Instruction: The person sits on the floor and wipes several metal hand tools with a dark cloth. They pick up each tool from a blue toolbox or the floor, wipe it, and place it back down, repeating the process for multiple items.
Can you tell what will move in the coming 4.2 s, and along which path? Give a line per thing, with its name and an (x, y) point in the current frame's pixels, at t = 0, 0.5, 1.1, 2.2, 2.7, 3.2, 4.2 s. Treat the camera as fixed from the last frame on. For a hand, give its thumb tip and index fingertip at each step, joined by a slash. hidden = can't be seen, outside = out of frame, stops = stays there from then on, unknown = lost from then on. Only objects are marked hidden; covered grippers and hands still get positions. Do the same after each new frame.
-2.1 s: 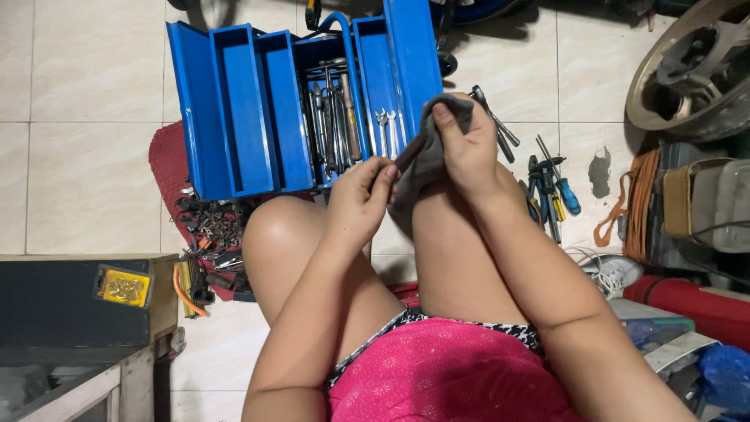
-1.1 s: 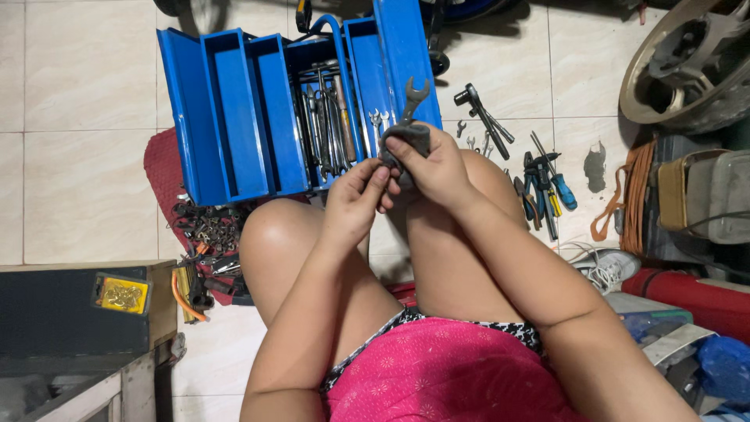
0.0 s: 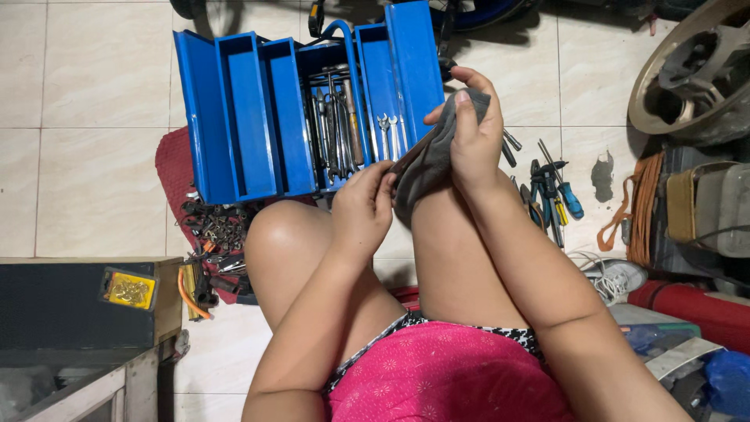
dark gray cloth: (431, 152) (419, 147) (410, 144) (409, 150) (429, 143) (397, 160) (405, 164)
silver open-end wrench: (416, 150) (410, 147) (416, 118) (413, 115) (410, 151) (401, 125) (396, 115)
right hand: (463, 90)/(456, 70) (425, 101)/(419, 88) (409, 117)/(402, 121) (408, 133)/(397, 139) (458, 82)/(433, 102) (391, 147)/(375, 145) (396, 156)/(383, 146)

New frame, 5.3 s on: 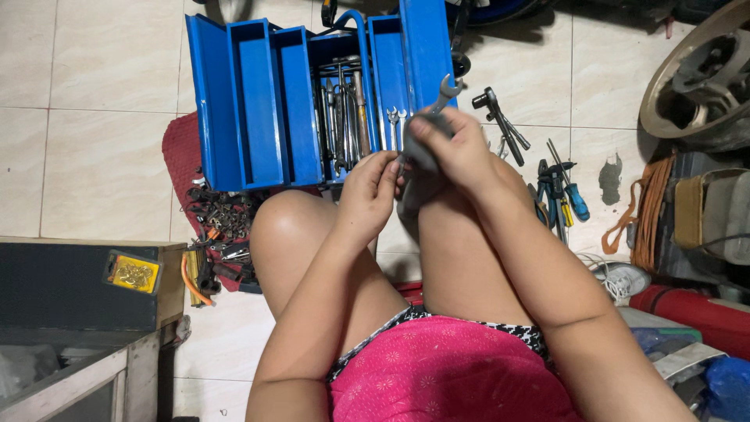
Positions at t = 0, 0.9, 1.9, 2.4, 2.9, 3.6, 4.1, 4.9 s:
dark gray cloth: (420, 150) (412, 156) (439, 141) (440, 146) (421, 143) (443, 140) (489, 143) (534, 172)
silver open-end wrench: (431, 117) (421, 119) (423, 152) (426, 140) (423, 112) (396, 86) (400, 132) (421, 137)
left hand: (396, 164)/(404, 162) (394, 164)/(406, 165) (406, 172)/(415, 176) (399, 172)/(400, 164) (398, 164)/(404, 166) (386, 121)/(392, 120) (400, 146)/(399, 148) (491, 138)/(501, 127)
right hand: (417, 122)/(415, 120) (403, 147)/(399, 144) (479, 86)/(440, 93) (465, 82)/(451, 96) (417, 115)/(414, 121) (445, 96)/(446, 86) (497, 146)/(493, 128) (510, 188)/(516, 178)

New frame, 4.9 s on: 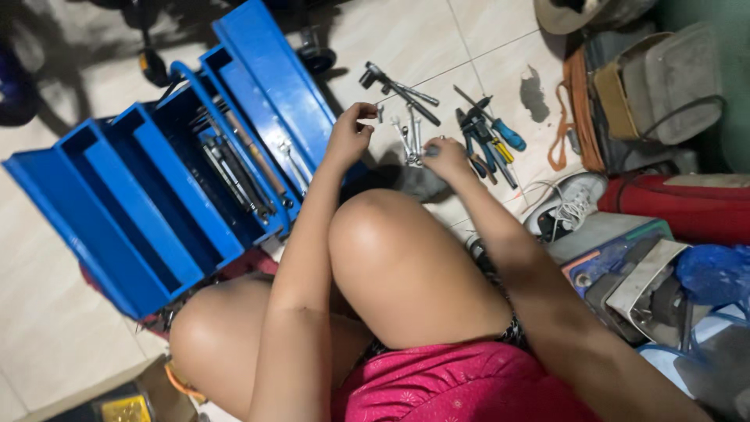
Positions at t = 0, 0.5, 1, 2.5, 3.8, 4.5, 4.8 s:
dark gray cloth: (417, 183) (417, 183) (417, 183) (236, 275) (246, 285) (222, 266) (211, 266)
steel open-end wrench: (414, 132) (413, 129) (355, 114) (218, 270) (253, 263) (259, 261) (261, 260)
left hand: (369, 126)/(374, 110) (378, 130)/(379, 123) (364, 126)/(365, 119) (209, 285)/(234, 285) (246, 287)/(251, 289) (253, 285)/(259, 278) (265, 282)/(268, 275)
right hand: (420, 159)/(423, 145) (401, 155)/(408, 144) (369, 140)/(374, 135) (266, 200)/(240, 196) (261, 239)/(253, 227) (250, 226)/(250, 205) (241, 224)/(234, 197)

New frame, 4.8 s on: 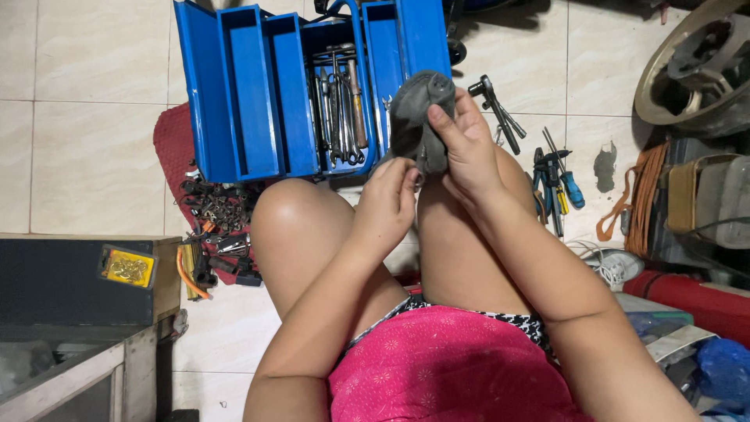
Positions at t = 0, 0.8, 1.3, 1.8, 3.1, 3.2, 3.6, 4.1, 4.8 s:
dark gray cloth: (418, 121) (404, 135) (418, 123) (401, 136) (391, 144) (395, 148) (390, 177) (393, 178) (397, 185)
steel open-end wrench: (420, 152) (421, 114) (421, 146) (419, 108) (407, 103) (411, 106) (371, 136) (367, 138) (369, 131)
left hand: (413, 171)/(412, 170) (409, 167)/(409, 166) (411, 168)/(411, 168) (403, 164)/(403, 164) (387, 155)/(394, 163) (390, 159)/(391, 162) (378, 145)/(384, 136) (363, 136)/(371, 135) (371, 138)/(375, 129)
right hand: (435, 110)/(432, 92) (418, 125)/(406, 125) (442, 96)/(425, 96) (411, 136)/(404, 136) (405, 142)/(391, 139) (407, 140)/(393, 136) (390, 148)/(402, 153) (398, 158)/(388, 142) (397, 168)/(389, 168)

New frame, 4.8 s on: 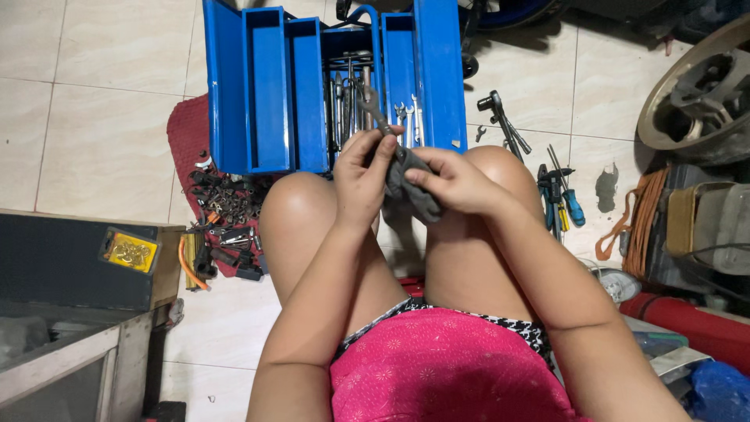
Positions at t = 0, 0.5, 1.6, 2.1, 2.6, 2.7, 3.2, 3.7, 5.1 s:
dark gray cloth: (410, 188) (436, 149) (433, 143) (434, 141) (453, 144) (452, 144) (453, 148) (510, 163) (476, 151)
steel open-end wrench: (389, 132) (409, 156) (414, 133) (425, 145) (432, 142) (432, 143) (444, 142) (491, 166) (487, 144)
left hand: (392, 140)/(396, 132) (420, 156)/(417, 143) (408, 147)/(415, 153) (423, 158)/(421, 159) (414, 162)/(422, 181) (416, 163)/(423, 182) (422, 162)/(419, 174) (469, 181)/(469, 195) (448, 181)/(455, 201)
right hand: (412, 171)/(404, 171) (448, 122)/(434, 122) (449, 128)/(435, 129) (443, 120)/(435, 117) (475, 109)/(464, 109) (476, 107)/(464, 109) (474, 122)/(460, 117) (548, 146)/(517, 148) (496, 141)/(474, 143)

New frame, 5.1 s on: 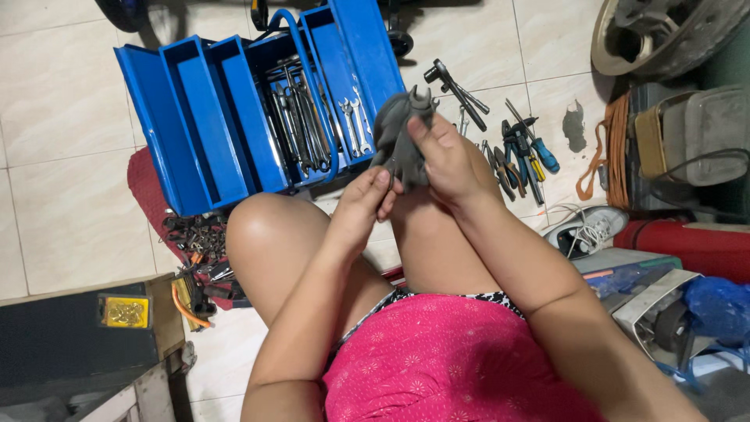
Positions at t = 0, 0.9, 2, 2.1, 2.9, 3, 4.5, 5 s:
dark gray cloth: (400, 138) (388, 137) (390, 131) (391, 131) (375, 152) (379, 149) (373, 185) (376, 192)
steel open-end wrench: (411, 127) (400, 115) (386, 146) (386, 146) (386, 116) (392, 117) (338, 154) (344, 164)
left hand: (386, 173)/(399, 190) (383, 172)/(380, 192) (382, 177)/(375, 185) (383, 177)/(375, 185) (373, 173)/(383, 193) (377, 174)/(382, 191) (315, 149)/(327, 143) (325, 156)/(336, 150)
right hand: (415, 124)/(397, 130) (396, 126)/(383, 129) (408, 98)/(393, 104) (415, 92)/(398, 99) (383, 145)/(372, 145) (388, 134)/(378, 134) (366, 164)/(362, 159) (371, 172)/(364, 165)

